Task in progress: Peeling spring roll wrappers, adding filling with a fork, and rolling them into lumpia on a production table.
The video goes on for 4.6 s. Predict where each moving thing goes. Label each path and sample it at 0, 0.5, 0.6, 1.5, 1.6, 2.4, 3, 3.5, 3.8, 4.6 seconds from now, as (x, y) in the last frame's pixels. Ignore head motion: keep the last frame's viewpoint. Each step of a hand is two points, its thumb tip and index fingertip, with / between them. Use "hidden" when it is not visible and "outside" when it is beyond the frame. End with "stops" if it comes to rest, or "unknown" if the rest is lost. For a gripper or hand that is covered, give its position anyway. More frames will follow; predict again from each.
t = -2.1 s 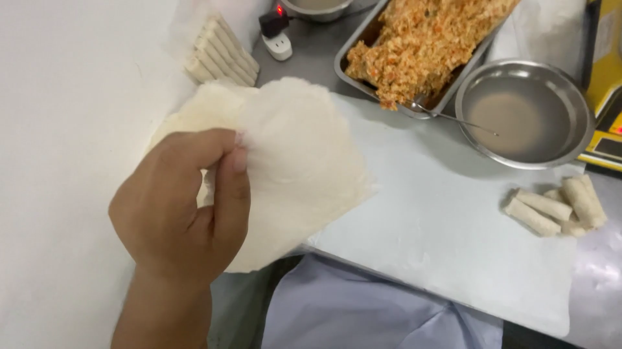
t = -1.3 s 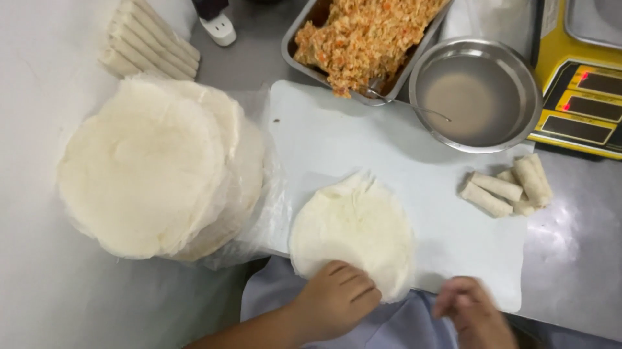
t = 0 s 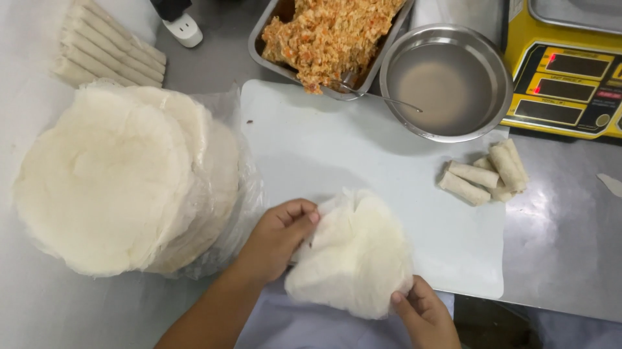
thin round spring roll wrapper: (352, 255) (383, 248) (386, 250) (392, 267) (392, 265) (397, 298) (415, 303) (399, 297) (410, 285) (395, 306)
left hand: (318, 214)/(318, 224) (380, 299)/(371, 300) (387, 306)/(379, 308) (372, 273)/(354, 290) (372, 279)/(354, 292) (388, 298)/(371, 293) (350, 286)/(334, 295) (385, 298)/(368, 280) (367, 285)/(354, 297) outside/(381, 299)
right hand: (395, 291)/(388, 277) (402, 311)/(401, 288) (398, 313)/(395, 291) (404, 303)/(404, 284) (404, 300)/(407, 283) (411, 312)/(399, 298) (437, 301)/(429, 282) (416, 335)/(409, 323) (434, 313)/(428, 298) (405, 329)/(413, 337)

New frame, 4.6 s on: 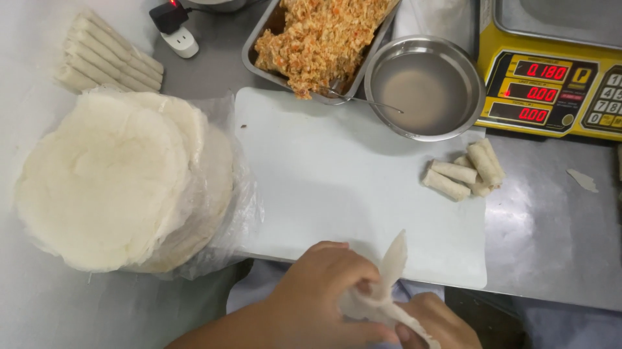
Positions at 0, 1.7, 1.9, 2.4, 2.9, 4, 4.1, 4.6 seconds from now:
thin round spring roll wrapper: (384, 296) (505, 300) (490, 287) (430, 272) (433, 274) (413, 272) (413, 273) (407, 269)
thin round spring roll wrapper: hidden (335, 253) (332, 219) (329, 208) stops
left hand: (392, 336)/(369, 286) (328, 190)/(293, 210) (309, 176)/(296, 160) (394, 301)/(403, 290) (401, 316)/(405, 301) (399, 325)/(390, 319) (395, 315)/(387, 314) (394, 301)/(380, 295)
right hand: (395, 321)/(403, 329) (591, 322)/(585, 292) (521, 321)/(516, 294) (417, 323)/(417, 273) (426, 322)/(408, 270) (406, 327)/(406, 320) (409, 325)/(405, 319) (392, 308)/(399, 300)

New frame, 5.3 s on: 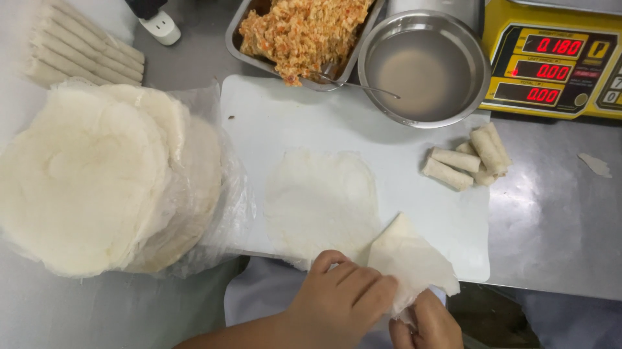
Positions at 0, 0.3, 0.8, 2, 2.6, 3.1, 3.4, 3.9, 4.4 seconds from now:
thin round spring roll wrapper: (410, 265) (409, 273) (401, 271) (405, 272) (392, 281) (396, 286) (397, 287) (389, 284) (396, 277)
left hand: (365, 282)/(383, 289) (374, 269)/(379, 277) (352, 285)/(365, 308) (375, 300)/(380, 313) (391, 301)/(364, 300) (372, 291)/(376, 294) (381, 298)/(370, 306) (406, 306)/(366, 313) (360, 292)/(361, 321)
right hand: (415, 324)/(420, 336) (411, 311)/(403, 292) (413, 301)/(409, 296) (405, 309)/(412, 291) (407, 304)/(403, 304) (423, 298)/(420, 292) (417, 300)/(416, 297) (406, 325)/(398, 308) (419, 314)/(417, 335)

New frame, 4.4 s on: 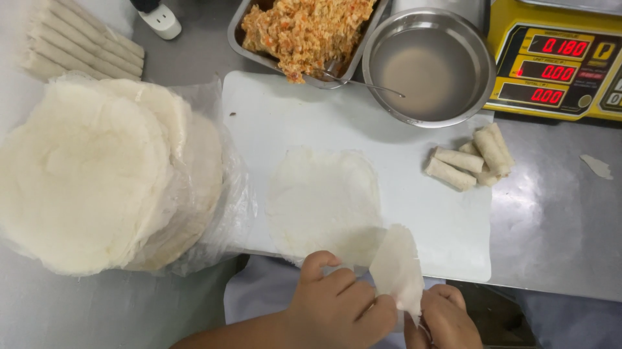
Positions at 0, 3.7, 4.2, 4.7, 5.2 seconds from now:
thin round spring roll wrapper: (398, 276) hidden hidden (402, 306) (326, 208)
thin round spring roll wrapper: (324, 205) (303, 194) (104, 155) stops
left hand: (363, 292)/(363, 321) (275, 179)/(264, 182) (77, 185)/(23, 147) (324, 269)/(340, 262) (312, 265)/(313, 269)

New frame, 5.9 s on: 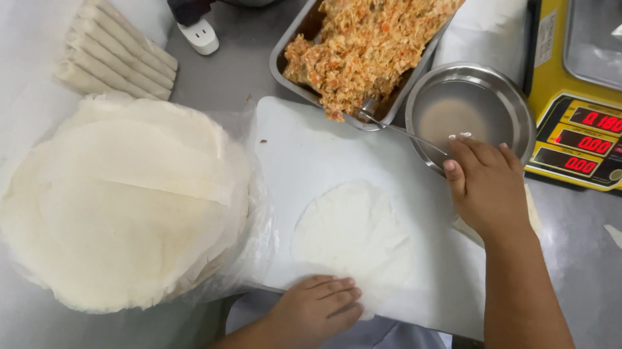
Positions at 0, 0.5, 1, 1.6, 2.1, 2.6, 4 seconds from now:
metal fork: (397, 128) (397, 128) (397, 128) (383, 120) (394, 76) (389, 96) (405, 285)
left hand: (358, 310)/(359, 312) (323, 314)/(359, 264) (331, 296)/(360, 264) (348, 302)/(349, 296) (343, 296)/(341, 297) (340, 300)/(345, 296) (331, 301)/(334, 308)
right hand: (453, 162)/(452, 144) (361, 226)/(360, 189) (351, 220)/(352, 183) (408, 145)/(393, 123) (481, 104)/(461, 94) (433, 109)/(426, 109) (425, 286)/(448, 299)

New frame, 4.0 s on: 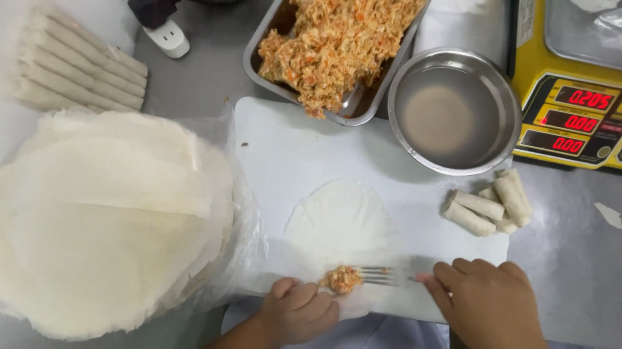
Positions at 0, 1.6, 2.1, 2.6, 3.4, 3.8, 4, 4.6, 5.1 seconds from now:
thin round spring roll wrapper: (342, 247) (346, 249) (351, 230) (341, 224) (342, 232) (338, 233) (340, 233) (341, 233) (336, 233)
metal fork: (400, 277) (375, 102) (382, 118) stops
left hand: (325, 302)/(329, 309) (324, 290)/(324, 313) (334, 253)/(331, 249) (339, 265)/(339, 247) (333, 257)/(323, 257) (306, 261)/(315, 251) (302, 270)/(313, 246) (315, 281)/(318, 247) (316, 279)/(317, 245)
right hand: (420, 278)/(444, 288) (407, 114)/(416, 133) (388, 176)/(372, 163) (354, 269)/(344, 246) (351, 259)/(358, 243) (395, 267)/(365, 248) (394, 272)/(373, 242) (394, 279)/(374, 243) (371, 271)/(365, 239)

